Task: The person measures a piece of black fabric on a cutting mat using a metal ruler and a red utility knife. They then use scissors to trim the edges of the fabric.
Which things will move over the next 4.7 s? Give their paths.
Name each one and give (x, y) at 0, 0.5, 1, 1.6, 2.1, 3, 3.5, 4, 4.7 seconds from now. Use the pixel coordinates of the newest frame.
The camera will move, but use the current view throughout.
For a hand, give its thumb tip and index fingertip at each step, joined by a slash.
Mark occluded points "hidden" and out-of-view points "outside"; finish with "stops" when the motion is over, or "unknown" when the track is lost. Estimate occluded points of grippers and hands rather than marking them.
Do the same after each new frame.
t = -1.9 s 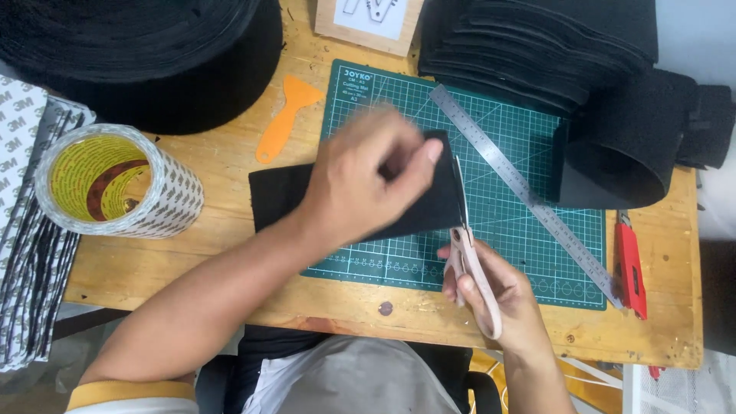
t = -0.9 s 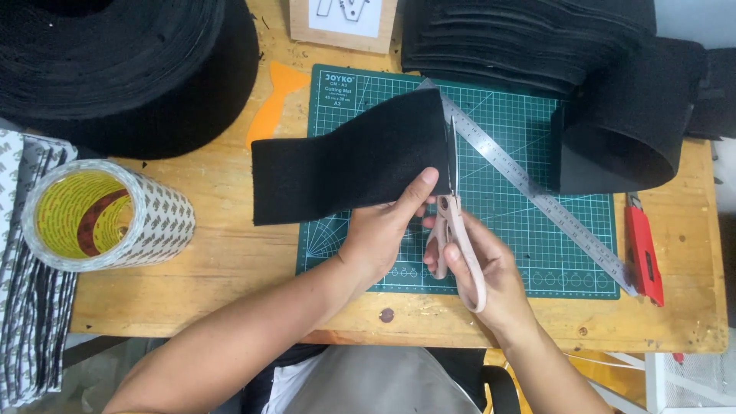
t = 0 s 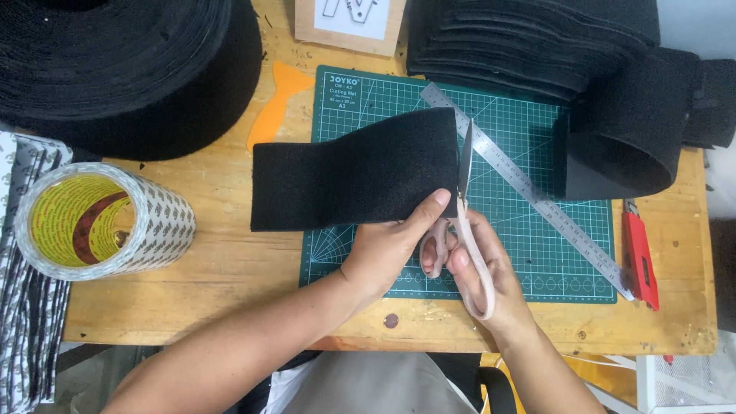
black rectangular fabric piece: (354, 175) (354, 175) (356, 176) (357, 176) (363, 184) (380, 212) (389, 210) (392, 211) (395, 220)
scissors with pale pink handles: (461, 215) (461, 216) (464, 215) (466, 211) (479, 202) (487, 215) (483, 223) (482, 226) (486, 231)
left hand: (446, 214)/(445, 238) (458, 208)/(449, 246) (452, 207)/(444, 248) (455, 207)/(452, 230) (451, 212)/(451, 217) (466, 186)/(450, 167) (466, 169)/(462, 169) (465, 172)/(459, 173) (472, 172)/(469, 170)
right hand: (460, 250)/(437, 207) (460, 251)/(437, 211) (465, 252)/(441, 209) (462, 246)/(442, 211) (475, 237)/(458, 205) (486, 253)/(470, 213) (489, 264)/(468, 220) (486, 273)/(464, 223) (473, 268)/(467, 219)

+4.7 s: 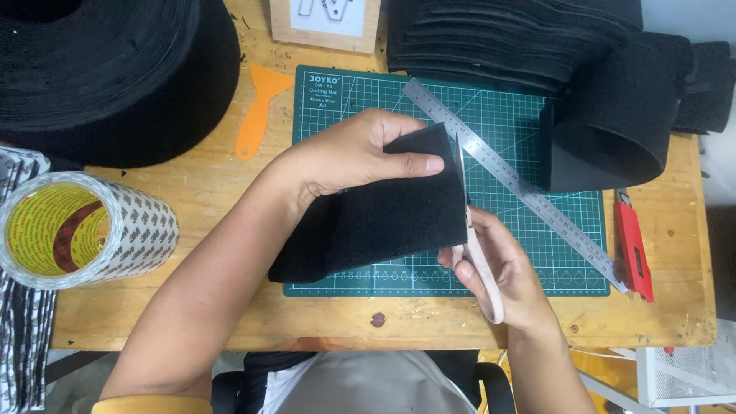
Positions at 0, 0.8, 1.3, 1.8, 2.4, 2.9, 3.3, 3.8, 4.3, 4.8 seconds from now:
black rectangular fabric piece: (370, 219) (368, 220) (370, 221) (370, 225) (370, 225) (366, 226) (370, 231) (368, 230) (366, 230) (342, 218)
scissors with pale pink handles: (468, 227) (463, 220) (464, 220) (465, 222) (465, 219) (464, 218) (465, 221) (465, 218) (470, 212) (512, 207)
left hand: (445, 166)/(444, 165) (441, 180)/(432, 181) (441, 182)/(430, 182) (444, 189)/(439, 188) (446, 188)/(441, 187) (445, 191)/(446, 186) (444, 197)/(448, 190) (444, 197)/(450, 189) (441, 193)/(447, 185) (430, 171)/(422, 178)
right hand: (456, 264)/(450, 215) (459, 260)/(445, 217) (460, 257)/(443, 218) (463, 259)/(444, 218) (461, 255)/(446, 220) (462, 255)/(443, 219) (464, 259)/(443, 221) (462, 254)/(443, 219) (466, 252)/(450, 221) (520, 238)/(497, 202)

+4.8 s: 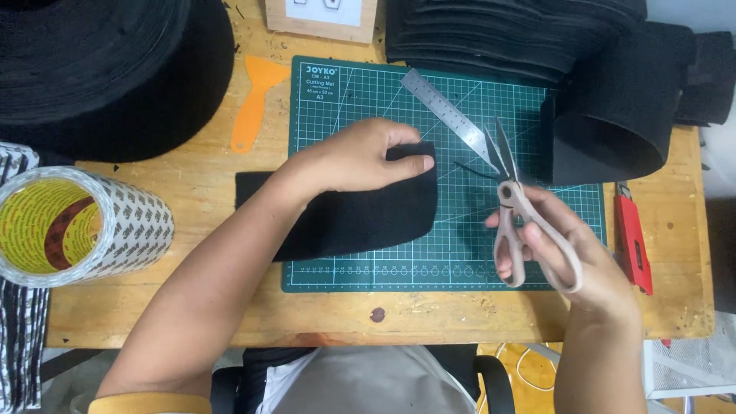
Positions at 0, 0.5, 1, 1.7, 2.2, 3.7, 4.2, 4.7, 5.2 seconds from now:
black rectangular fabric piece: (343, 213) (340, 218) (336, 223) (356, 252) (356, 252) (356, 252) (356, 252) (367, 261) (462, 196)
scissors with pale pink handles: (514, 200) (501, 163) (511, 151) (525, 163) (525, 163) (525, 163) (525, 163) (525, 163) hidden
thin black fabric offcut: (477, 171) (477, 171) (477, 171) (474, 171) (473, 190) hidden hidden hidden hidden
left hand: (431, 164)/(422, 172) (425, 172)/(417, 174) (425, 173)/(419, 173) (447, 170)/(451, 143) (462, 195)/(471, 186) (429, 147)/(422, 163) (407, 201)/(389, 166) (424, 185)/(433, 161) (349, 113)/(330, 105)
right hand: (522, 232)/(498, 196) (492, 202)/(509, 151) (522, 186)/(524, 141) (475, 175)/(477, 166) (471, 188)/(479, 163) (432, 270)/(431, 278) (412, 387)/(397, 382) (439, 199)/(442, 196) (516, 146)/(525, 152)

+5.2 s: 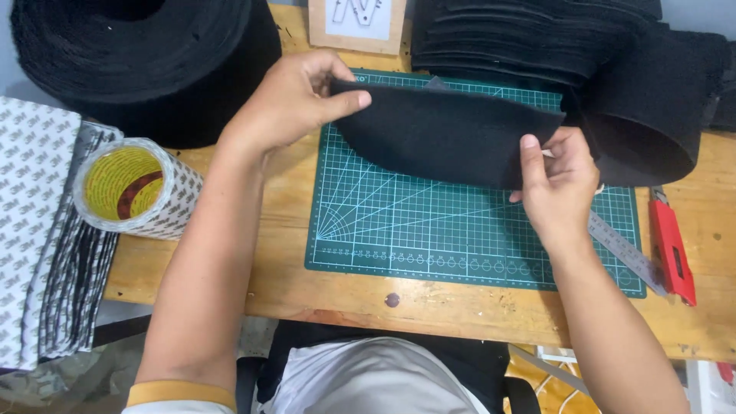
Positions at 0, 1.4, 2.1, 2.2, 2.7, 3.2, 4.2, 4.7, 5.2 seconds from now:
black rectangular fabric piece: (446, 135) (433, 110) (439, 115) (440, 116) (436, 117) (431, 122) (409, 133) (381, 181) (373, 179)
left hand: (368, 100)/(352, 93) (356, 127)/(359, 96) (338, 107)/(347, 94) (338, 106)/(348, 94) (333, 105)/(344, 91) (329, 103)/(343, 92) (319, 96)/(325, 87) (331, 102)/(339, 90) (358, 124)/(360, 86)
right hand: (528, 138)/(538, 146) (515, 141)/(528, 141) (527, 141)/(537, 150) (527, 141)/(535, 144) (524, 142)/(539, 127) (523, 146)/(528, 133) (500, 157)/(512, 163) (456, 219)/(455, 229) (397, 259)/(385, 236)

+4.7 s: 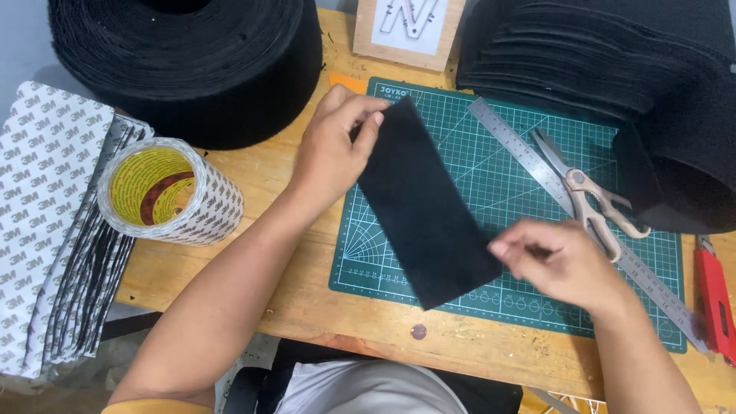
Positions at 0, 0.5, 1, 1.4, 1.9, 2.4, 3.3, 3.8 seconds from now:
black rectangular fabric piece: (428, 207) (421, 204) (407, 202) (402, 198) stops
red utility knife: (714, 298) (714, 298) (714, 298) (714, 298) (714, 298) (714, 298) (714, 298) (724, 279)
left hand: (379, 117)/(386, 105) (403, 142)/(410, 103) (401, 173)/(411, 139) (397, 172)/(401, 130) (389, 174)/(389, 123) (391, 174)/(389, 123) (395, 179)/(393, 130) (394, 180)/(392, 129)
right hand: (500, 254)/(497, 263) (434, 291)/(422, 264) (404, 292)/(399, 270) (390, 286)/(358, 272) (420, 258)/(419, 206) (489, 287)/(508, 230) (695, 270)/outside (715, 283)/(729, 281)

